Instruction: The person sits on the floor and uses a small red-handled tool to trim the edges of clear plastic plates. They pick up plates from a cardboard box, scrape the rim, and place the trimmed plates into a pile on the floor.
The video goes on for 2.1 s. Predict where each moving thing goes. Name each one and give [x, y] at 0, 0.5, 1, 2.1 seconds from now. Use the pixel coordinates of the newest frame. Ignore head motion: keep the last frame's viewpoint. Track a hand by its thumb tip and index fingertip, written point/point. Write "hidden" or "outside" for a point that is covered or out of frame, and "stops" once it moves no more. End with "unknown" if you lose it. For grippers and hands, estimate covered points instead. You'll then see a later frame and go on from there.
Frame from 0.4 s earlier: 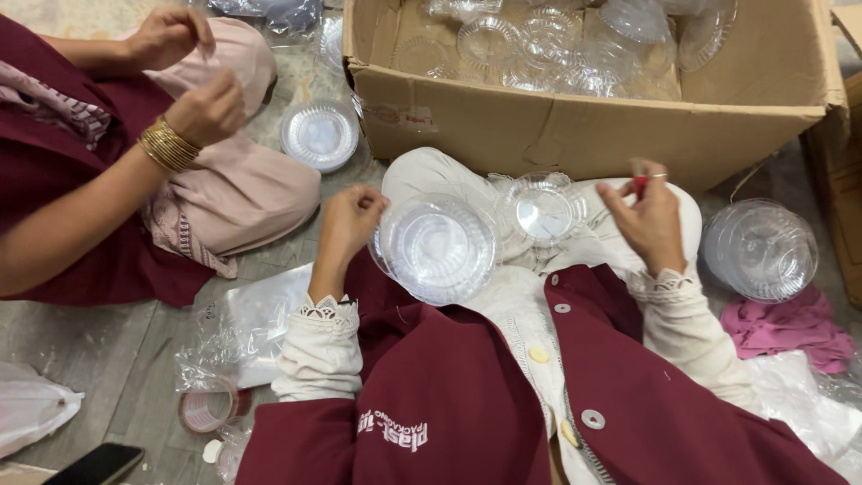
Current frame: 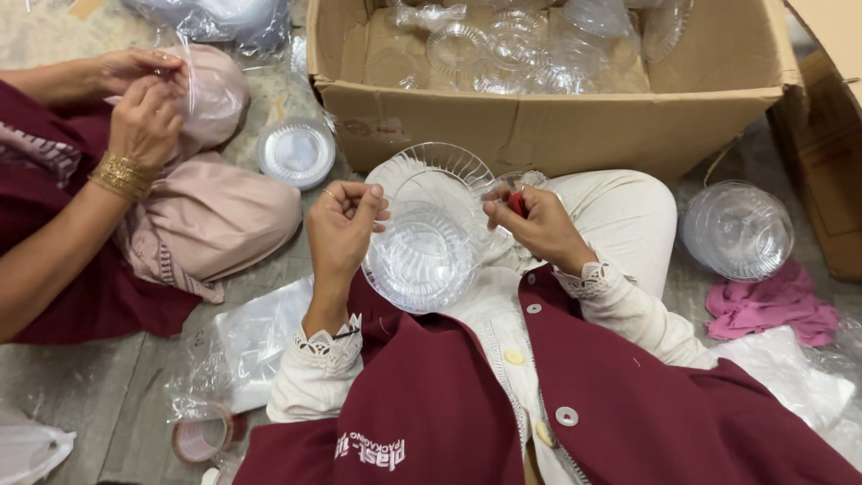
clear plastic plate: [431, 202] [478, 144] [453, 192] [431, 152]
small red-handled trimming tool: [517, 203] [562, 183] [541, 170] [513, 198]
left hand: [375, 188]/[374, 195] [443, 217]/[438, 186] [411, 197]/[426, 194] [398, 186]/[412, 182]
right hand: [493, 208]/[493, 212] [536, 170]/[535, 172] [519, 168]/[514, 167] [486, 238]/[513, 194]

